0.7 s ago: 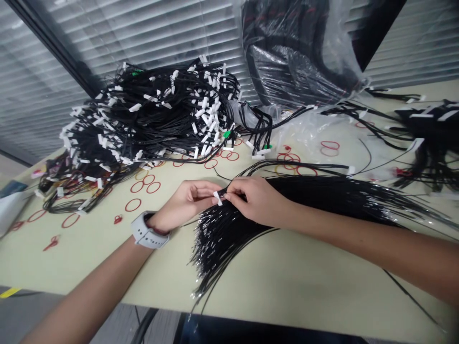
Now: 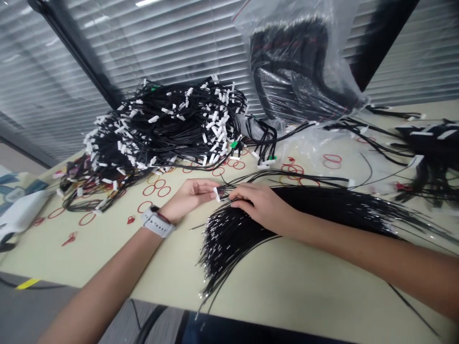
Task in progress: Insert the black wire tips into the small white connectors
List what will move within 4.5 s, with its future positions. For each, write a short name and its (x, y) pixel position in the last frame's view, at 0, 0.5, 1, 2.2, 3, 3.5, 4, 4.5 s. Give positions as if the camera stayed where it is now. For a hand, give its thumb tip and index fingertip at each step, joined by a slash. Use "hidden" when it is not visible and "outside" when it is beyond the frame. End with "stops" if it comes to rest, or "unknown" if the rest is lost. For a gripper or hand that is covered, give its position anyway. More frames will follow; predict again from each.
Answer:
small white connector with attached black wires: (217, 194) (219, 195) (221, 198) (225, 199) (224, 201) (221, 200) (217, 193) (216, 195)
black wire with metal tips: hidden hidden hidden hidden hidden (229, 237) (233, 204) (233, 200)
left hand: (220, 196)/(223, 188) (223, 197)/(226, 189) (225, 200)/(229, 192) (229, 201)/(233, 192) (228, 203)/(233, 197) (223, 203)/(229, 195) (221, 195)/(224, 189) (220, 197)/(224, 189)
right hand: (234, 201)/(231, 204) (239, 198)/(227, 202) (239, 195)/(230, 195) (238, 199)/(231, 201) (237, 201)/(236, 206) (239, 240)/(244, 250) (242, 204)/(240, 211) (238, 199)/(238, 202)

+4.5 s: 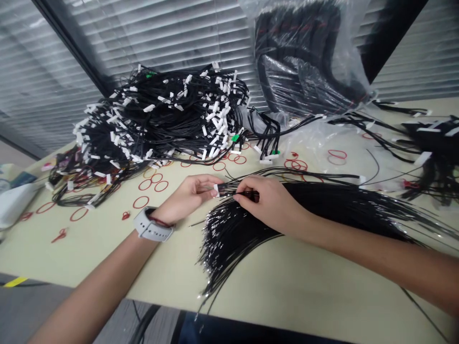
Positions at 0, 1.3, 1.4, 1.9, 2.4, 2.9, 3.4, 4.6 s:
left hand: (221, 192)/(225, 185) (221, 199)/(226, 187) (221, 199)/(226, 187) (221, 198)/(225, 187) (220, 199)/(225, 188) (221, 200)/(226, 189) (222, 201)/(227, 190) (228, 200)/(231, 190)
right hand: (240, 195)/(240, 198) (241, 196)/(241, 202) (241, 196)/(241, 203) (240, 198)/(241, 203) (240, 200)/(240, 205) (240, 200)/(240, 206) (240, 203)/(239, 208) (239, 197)/(240, 201)

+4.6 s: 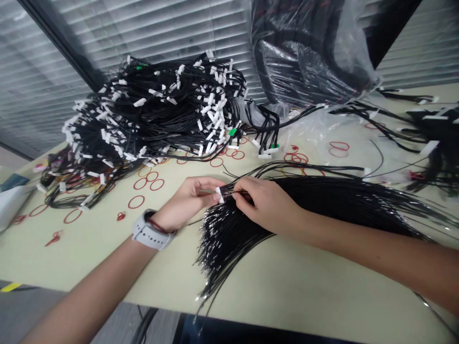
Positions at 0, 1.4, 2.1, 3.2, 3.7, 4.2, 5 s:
black wire with metal tips: (232, 195) (232, 191) (230, 200) (230, 197) (228, 197) (236, 183) (231, 193)
right hand: (237, 194)/(238, 198) (237, 190)/(229, 188) (233, 201)/(225, 192) (235, 198)/(239, 202) (234, 198)/(238, 205) (244, 179)/(238, 183) (239, 191)/(232, 185)

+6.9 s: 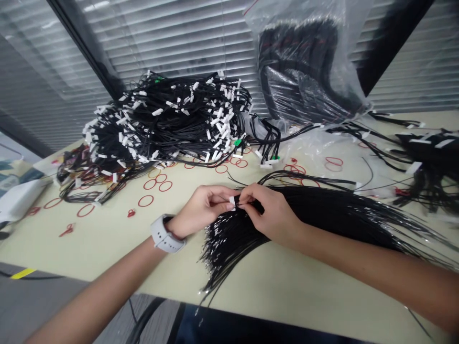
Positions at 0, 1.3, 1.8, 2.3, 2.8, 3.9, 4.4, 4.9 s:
small white connector with attached black wires: (232, 203) (236, 193) (235, 193) (235, 199) (227, 193) (228, 196) (232, 204) (233, 202)
black wire with metal tips: hidden (248, 221) (241, 214) (241, 208) (251, 197) (249, 195) (245, 202) (244, 205)
left hand: (237, 206)/(241, 199) (229, 202)/(238, 196) (231, 204)/(239, 198) (232, 201)/(242, 197) (234, 197)/(234, 198) (235, 199)/(237, 201) (236, 206)/(241, 208) (241, 205)/(244, 205)
right hand: (245, 202)/(241, 204) (255, 219)/(250, 228) (248, 213)/(241, 222) (247, 210)/(242, 215) (257, 199)/(256, 204) (256, 197)/(252, 203) (252, 203)/(248, 208) (251, 206)/(248, 211)

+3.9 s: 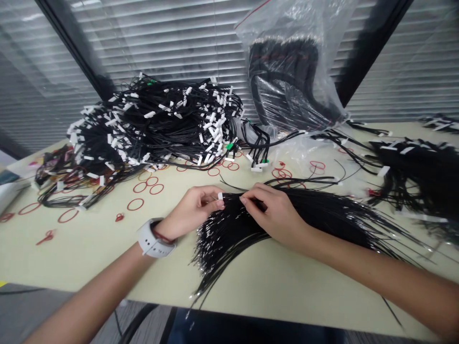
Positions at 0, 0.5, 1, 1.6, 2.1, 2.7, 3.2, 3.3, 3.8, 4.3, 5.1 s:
small white connector with attached black wires: (220, 199) (224, 207) (225, 205) (226, 204) (226, 204) (229, 205) (220, 196) (218, 195) (220, 197) (220, 197) (222, 201)
black wire with metal tips: (240, 198) (237, 204) (235, 207) (238, 198) (237, 204) (237, 207) hidden hidden hidden hidden hidden
black wire with metal tips: hidden hidden hidden hidden hidden hidden (230, 245) (232, 240) (241, 205) (245, 201) (243, 202)
left hand: (227, 202)/(228, 203) (228, 208)/(233, 211) (233, 207)/(236, 207) (233, 206)/(233, 209) (233, 208)/(233, 210) (230, 210)/(235, 213) (226, 200)/(226, 201) (226, 200)/(225, 199) (225, 201)/(226, 199) (224, 200)/(226, 199) (227, 205)/(230, 205)
right hand: (247, 200)/(243, 205) (243, 205)/(239, 211) (242, 208)/(239, 213) (251, 202)/(234, 200) (247, 202)/(234, 192) (246, 203)/(235, 198) (234, 242)/(236, 246) (243, 233)/(239, 241) (248, 204)/(245, 208) stops

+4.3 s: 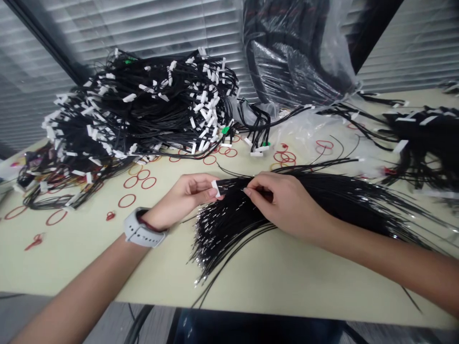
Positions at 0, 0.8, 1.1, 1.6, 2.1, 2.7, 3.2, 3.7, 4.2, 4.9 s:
small white connector with attached black wires: (216, 188) (218, 192) (218, 194) (221, 197) (223, 198) (225, 200) (226, 202) (228, 203) (228, 199) (225, 196)
black wire with metal tips: (244, 190) (242, 192) (241, 193) (235, 198) (233, 203) (233, 201) (232, 203) (234, 201) (234, 199) (237, 196)
left hand: (220, 191)/(223, 189) (223, 196)/(227, 196) (225, 198)/(228, 195) (226, 202)/(231, 198) (229, 203)/(232, 200) (229, 204)/(235, 203) (230, 205)/(233, 206) (233, 206)/(234, 209) (233, 204)/(235, 205) (231, 199)/(234, 200)
right hand: (251, 191)/(249, 197) (249, 191)/(248, 198) (247, 193)/(247, 200) (242, 197)/(242, 203) (238, 201)/(233, 189) (237, 199)/(236, 190) (237, 199)/(230, 200) (242, 200)/(231, 204) (240, 202)/(227, 198) (245, 195)/(238, 186)

